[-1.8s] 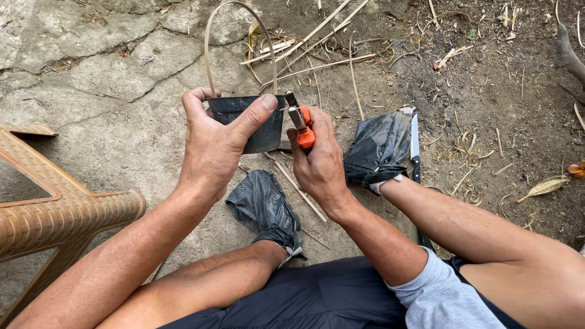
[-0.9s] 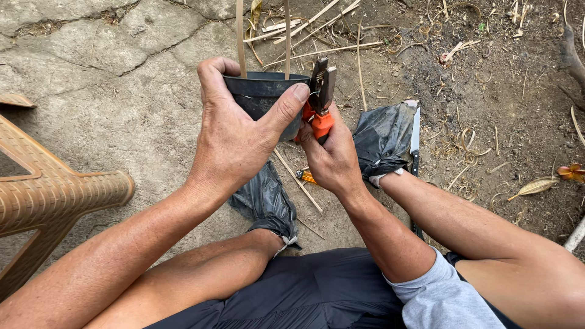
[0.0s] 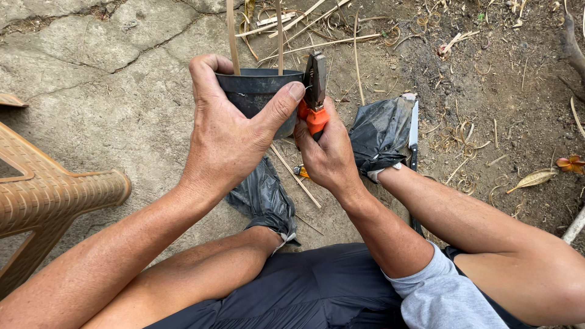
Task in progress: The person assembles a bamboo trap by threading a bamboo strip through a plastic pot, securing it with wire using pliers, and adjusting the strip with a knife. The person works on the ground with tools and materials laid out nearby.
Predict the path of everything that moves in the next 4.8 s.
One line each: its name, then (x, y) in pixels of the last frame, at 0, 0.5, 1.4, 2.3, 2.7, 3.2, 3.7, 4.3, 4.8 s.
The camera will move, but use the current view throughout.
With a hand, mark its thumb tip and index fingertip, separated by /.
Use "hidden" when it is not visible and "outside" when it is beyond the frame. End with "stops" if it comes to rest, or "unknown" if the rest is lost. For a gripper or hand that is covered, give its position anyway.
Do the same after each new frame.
black plastic pot: (261, 99) (258, 100) (245, 106) (216, 85) (230, 83) (254, 93) (261, 95) (285, 105) (266, 94)
curved bamboo strip: (230, 16) (229, 16) (214, 15) (155, 1) outside (234, 7) (253, 13) (316, 26) (260, 9)
orange-handled pliers: (314, 99) (313, 102) (297, 106) (302, 134) (317, 143) stops
thin metal wire: (308, 88) (305, 89) (285, 94) hidden hidden hidden hidden hidden (306, 100)
left hand: (296, 94)/(233, 68) (293, 96)/(235, 71) (274, 98)/(220, 83) (247, 70)/(185, 60) (267, 90)/(198, 59) (295, 117)/(226, 75) (300, 127)/(231, 82) (315, 142)/(267, 103) (293, 128)/(237, 60)
right hand: (293, 120)/(298, 106) (293, 118)/(297, 106) (276, 125)/(280, 118) (301, 144)/(300, 117) (290, 108)/(292, 99) (308, 112)/(315, 99) (316, 111)/(323, 104) (331, 107)/(333, 105) (327, 103)/(329, 93)

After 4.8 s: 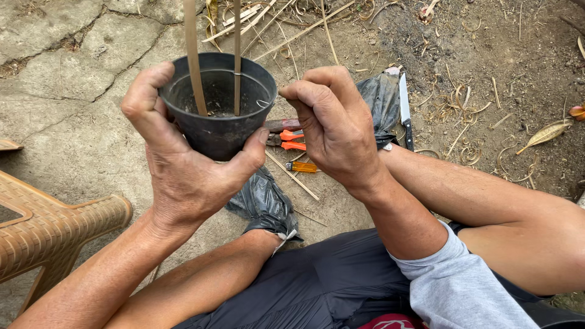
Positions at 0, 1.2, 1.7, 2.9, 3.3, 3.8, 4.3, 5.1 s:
black plastic pot: (219, 105) (231, 110) (233, 104) (240, 131) (243, 132) (246, 132) (233, 125) (245, 146)
curved bamboo strip: (190, 20) (173, 22) (180, 20) (156, 83) (137, 87) (140, 96) (99, 97) (160, 77)
left hand: (259, 132)/(175, 79) (268, 134)/(201, 99) (267, 146)/(235, 148) (272, 175)/(264, 157) (276, 177)/(270, 151) (283, 175)/(275, 150) (271, 163)/(261, 138) (266, 187)/(266, 169)
right hand: (292, 100)/(289, 90) (291, 124)/(292, 115) (299, 112)/(298, 104) (300, 120)/(296, 111) (295, 116)/(297, 105) (284, 111)/(286, 102) (277, 127)/(265, 103) (302, 120)/(287, 116)

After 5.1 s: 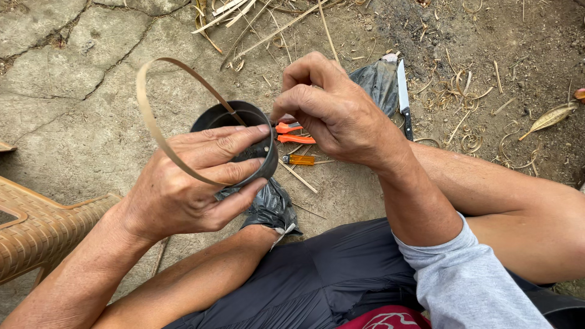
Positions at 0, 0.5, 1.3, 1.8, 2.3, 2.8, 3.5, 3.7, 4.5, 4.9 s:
black plastic pot: (236, 142) (231, 130) (265, 120) (276, 134) (259, 125) (256, 127) (252, 131) (247, 128) (233, 110) (239, 112)
curved bamboo strip: (143, 73) (103, 61) (275, 89) (257, 39) (184, 11) (228, 16) (225, 22) (220, 25) (228, 29) (231, 31)
thin metal wire: hidden hidden hidden hidden (286, 105) (269, 123) hidden hidden (259, 122) (261, 120)
left hand: (260, 183)/(258, 165) (255, 171)/(253, 150) (243, 162)/(249, 130) (259, 170)/(260, 160) (239, 135)/(249, 113) (247, 142)/(251, 114) (248, 142)/(254, 116) (245, 141)/(249, 114) (242, 135)/(247, 114) (245, 139)/(246, 114)
right hand: (295, 113)/(278, 109) (295, 95)/(291, 85) (284, 92)/(280, 85) (299, 76)/(285, 58) (299, 112)/(299, 95) (280, 131)/(276, 121) (272, 133)/(269, 122) (270, 132)/(263, 122) (269, 126)/(269, 115) (271, 121)/(270, 114)

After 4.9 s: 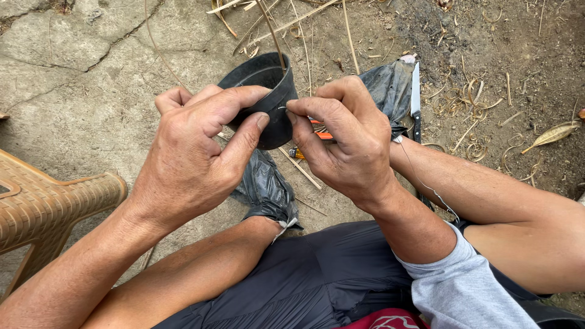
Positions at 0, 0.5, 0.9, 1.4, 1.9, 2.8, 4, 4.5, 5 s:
black plastic pot: (261, 99) (255, 90) (264, 92) (270, 93) (268, 95) (261, 77) (262, 82) (262, 86) (260, 87)
curved bamboo strip: (263, 11) (265, 14) (273, 17) (140, 31) (131, 27) (104, 30) (120, 30) (125, 32) (131, 29)
thin metal wire: (282, 109) (278, 110) (276, 121) (274, 109) (278, 112) (280, 108) (279, 108) hidden hidden
left hand: (265, 127)/(267, 101) (256, 122)/(261, 96) (259, 127)/(264, 102) (256, 118)/(259, 92) (263, 126)/(262, 106) (269, 125)/(272, 95) (268, 126)/(271, 96) (267, 127)/(272, 99) (267, 126)/(274, 102)
right hand: (292, 112)/(294, 103) (290, 118)/(292, 104) (287, 127)/(293, 115) (284, 124)/(290, 109) (283, 126)/(292, 118) (284, 118)/(291, 111) (284, 114)/(287, 106) stops

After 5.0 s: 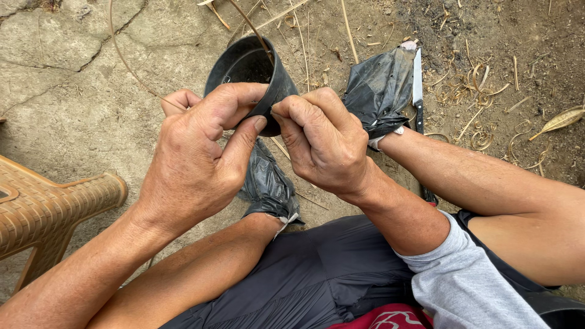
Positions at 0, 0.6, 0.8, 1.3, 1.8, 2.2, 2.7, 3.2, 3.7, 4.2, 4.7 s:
black plastic pot: (251, 82) (249, 71) (252, 72) (253, 76) (262, 77) (270, 75) (268, 70) (234, 70) (236, 75) (249, 75) (265, 73)
curved bamboo strip: (112, 27) (97, 23) (99, 23) (105, 26) (116, 23) (128, 23) (117, 23) (98, 33) (99, 26) outside (117, 7)
black-handled knife: (418, 94) (418, 94) (418, 94) (418, 94) (418, 94) (418, 94) (418, 94) (417, 90) (416, 88) (416, 87) (461, 41)
thin metal wire: hidden hidden (268, 100) (266, 100) (258, 100) (255, 107) (249, 106) (230, 111) (229, 115) (237, 112) (254, 115)
left hand: (260, 124)/(267, 98) (251, 111)/(255, 82) (255, 112)/(259, 87) (255, 114)/(257, 91) (242, 104)/(242, 76) (241, 110)/(242, 85) (242, 106)/(240, 91) (219, 81)/(211, 68) (217, 89)/(212, 74) (229, 92)/(226, 76) (239, 93)/(248, 77)
right hand: (276, 110)/(279, 102) (275, 112)/(273, 96) (276, 113)/(281, 101) (270, 116)/(272, 101) (269, 124)/(274, 105) (263, 138)/(265, 116) (259, 140)/(257, 114) (329, 54)/(327, 36) (394, 32)/(390, 32) (404, 101)/(413, 85) (452, 35)/(458, 15)

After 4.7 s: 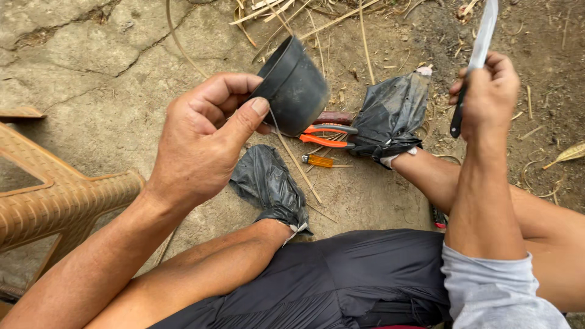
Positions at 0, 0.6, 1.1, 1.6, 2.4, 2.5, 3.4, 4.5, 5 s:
black plastic pot: (290, 87) (285, 68) (286, 62) (281, 58) (283, 58) (278, 54) (254, 42) (241, 40) (234, 38)
curved bamboo strip: (170, 23) (122, 13) (114, 9) (96, 5) (98, 6) (90, 12) (66, 55) (75, 81) (84, 88)
black-handled knife: (474, 69) (342, 142) (339, 147) (334, 147) (336, 149) (334, 149) (314, 156) (309, 154) (306, 162)
thin metal wire: (276, 123) (279, 108) (283, 110) (283, 110) (284, 111) (281, 105) hidden hidden hidden
left hand: (265, 103)/(274, 89) (260, 101)/(267, 82) (265, 105)/(267, 84) (264, 107)/(265, 87) (266, 109)/(268, 88) (265, 111)/(267, 90) (257, 105)/(257, 93) (253, 97)/(252, 89) (244, 98)/(239, 87)
right hand: (466, 63)/(473, 44) (355, 169)/(346, 137) (351, 170)/(343, 136) (349, 172)/(343, 135) (348, 174)/(344, 136) (345, 174)/(340, 137) (319, 173)/(308, 165) (316, 172)/(311, 135) (308, 165)/(282, 155)

